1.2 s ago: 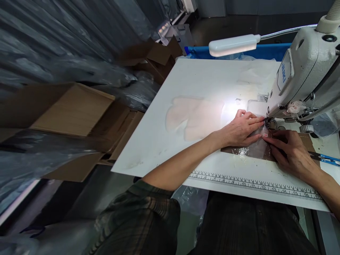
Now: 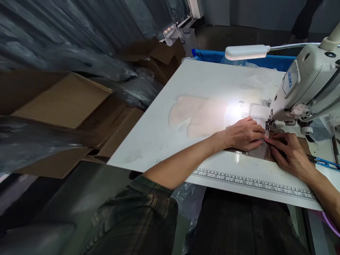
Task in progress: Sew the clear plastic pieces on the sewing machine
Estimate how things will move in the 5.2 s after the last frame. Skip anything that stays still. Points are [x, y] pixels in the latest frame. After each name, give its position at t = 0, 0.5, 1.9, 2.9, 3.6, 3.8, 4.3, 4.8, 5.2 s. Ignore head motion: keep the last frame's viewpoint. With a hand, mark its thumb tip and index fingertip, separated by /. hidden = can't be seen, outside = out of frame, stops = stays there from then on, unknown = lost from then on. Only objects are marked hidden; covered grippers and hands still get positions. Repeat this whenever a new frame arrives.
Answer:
translucent plastic piece: [259, 144] [259, 140] [262, 143] [266, 145] [264, 141] [263, 139] [260, 132] [261, 126] [260, 121]
left hand: [262, 140]/[261, 140] [263, 141]/[262, 135] [262, 144]/[255, 145] [262, 146]/[260, 149] [256, 154]/[258, 153] [255, 152]/[259, 151] [256, 149]/[261, 145] [257, 146]/[263, 137] [258, 145]/[263, 133]
right hand: [272, 148]/[263, 140] [271, 146]/[263, 137] [270, 155]/[264, 148] [277, 141]/[269, 136] [272, 146]/[262, 140] [271, 144]/[262, 138] [270, 141]/[263, 134] stops

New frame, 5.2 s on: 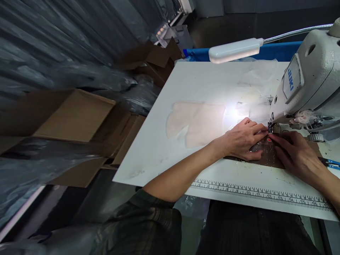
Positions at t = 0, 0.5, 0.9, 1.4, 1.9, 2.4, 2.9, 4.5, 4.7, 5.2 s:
translucent plastic piece: [262, 123] [261, 117] [261, 115] [260, 100] [253, 80] hidden hidden hidden hidden hidden
translucent plastic piece: hidden hidden hidden hidden hidden hidden hidden [197, 126] [196, 130] [259, 194]
left hand: [261, 150]/[267, 136] [262, 150]/[268, 131] [264, 146]/[268, 126] [267, 99]/[262, 104] [261, 80]/[258, 73] [244, 94]/[245, 93] [241, 91]/[242, 89] [204, 120]/[202, 126] [205, 120]/[202, 125] [248, 214]/[242, 210]
right hand: [277, 146]/[268, 136] [290, 130]/[288, 138] [284, 148]/[280, 134] stops

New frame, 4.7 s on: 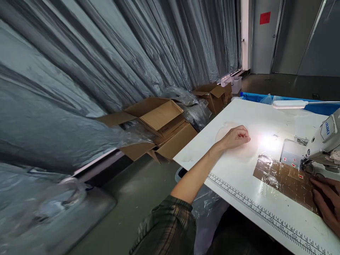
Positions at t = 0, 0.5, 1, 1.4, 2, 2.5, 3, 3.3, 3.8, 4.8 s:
translucent plastic piece: [240, 144] [287, 213] [290, 218] [301, 224] [299, 210] [289, 177] [290, 178] [301, 213] [296, 172] [299, 184]
translucent plastic piece: hidden hidden [261, 169] [244, 139] [240, 140] stops
left hand: [249, 139]/[245, 142] [281, 211]/[274, 209] [265, 169]/[260, 166] [246, 127]/[249, 126] [295, 187]/[291, 187] [289, 154]/[280, 156] [286, 150]/[276, 153] [295, 187]/[281, 180] [286, 155]/[288, 156] [292, 178]/[283, 178]
right hand: [315, 192]/[307, 179] [295, 220]/[301, 175] [301, 219]/[289, 221] [311, 228]/[307, 246] [303, 203]/[302, 206] [310, 172]/[308, 182] [314, 171]/[313, 187] [326, 242]/[312, 230] [318, 184]/[315, 182] unknown

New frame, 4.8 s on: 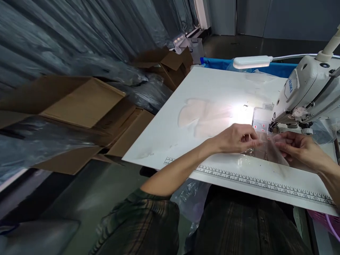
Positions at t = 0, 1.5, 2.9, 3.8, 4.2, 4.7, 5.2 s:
translucent plastic piece: [267, 147] [258, 144] [258, 143] [261, 142] stops
left hand: [261, 144]/[254, 146] [251, 139]/[249, 130] [256, 133]/[251, 128] [264, 135]/[264, 130] [264, 135]/[266, 127] [263, 137]/[266, 128] [266, 138]/[266, 129]

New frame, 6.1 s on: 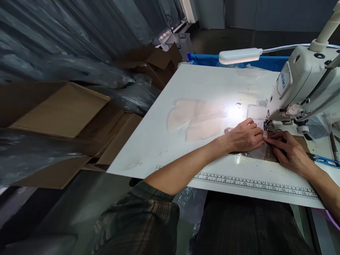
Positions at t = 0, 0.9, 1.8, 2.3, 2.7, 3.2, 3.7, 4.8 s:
translucent plastic piece: [258, 142] [258, 136] [262, 136] [261, 138] [262, 138] [262, 137] [262, 138] [257, 124]
left hand: [263, 140]/[257, 139] [263, 136]/[258, 130] [259, 142]/[255, 142] [262, 143]/[261, 141] [263, 140]/[261, 141] [260, 144]/[258, 146] [260, 145]/[258, 149] [257, 147]/[261, 137]
right hand: [273, 146]/[262, 140] [272, 145]/[261, 138] [280, 139]/[272, 135] [267, 143]/[262, 143] [281, 136]/[276, 137] [273, 140]/[264, 134] [273, 142]/[262, 136] [272, 143]/[263, 136]

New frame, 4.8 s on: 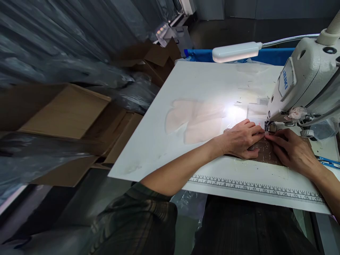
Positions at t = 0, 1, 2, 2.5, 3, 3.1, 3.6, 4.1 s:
translucent plastic piece: [258, 124] [257, 115] [255, 109] [254, 85] hidden hidden hidden hidden
left hand: [258, 148]/[263, 138] [260, 148]/[262, 130] [260, 133]/[264, 109] [260, 83]/[256, 90] [252, 99]/[255, 98] [245, 93]/[247, 95] [247, 91]/[243, 94] [243, 99]/[242, 89]
right hand: [274, 145]/[264, 137] [288, 125]/[288, 138] [282, 137]/[278, 130] [281, 136]/[278, 133] [281, 135]/[277, 128] stops

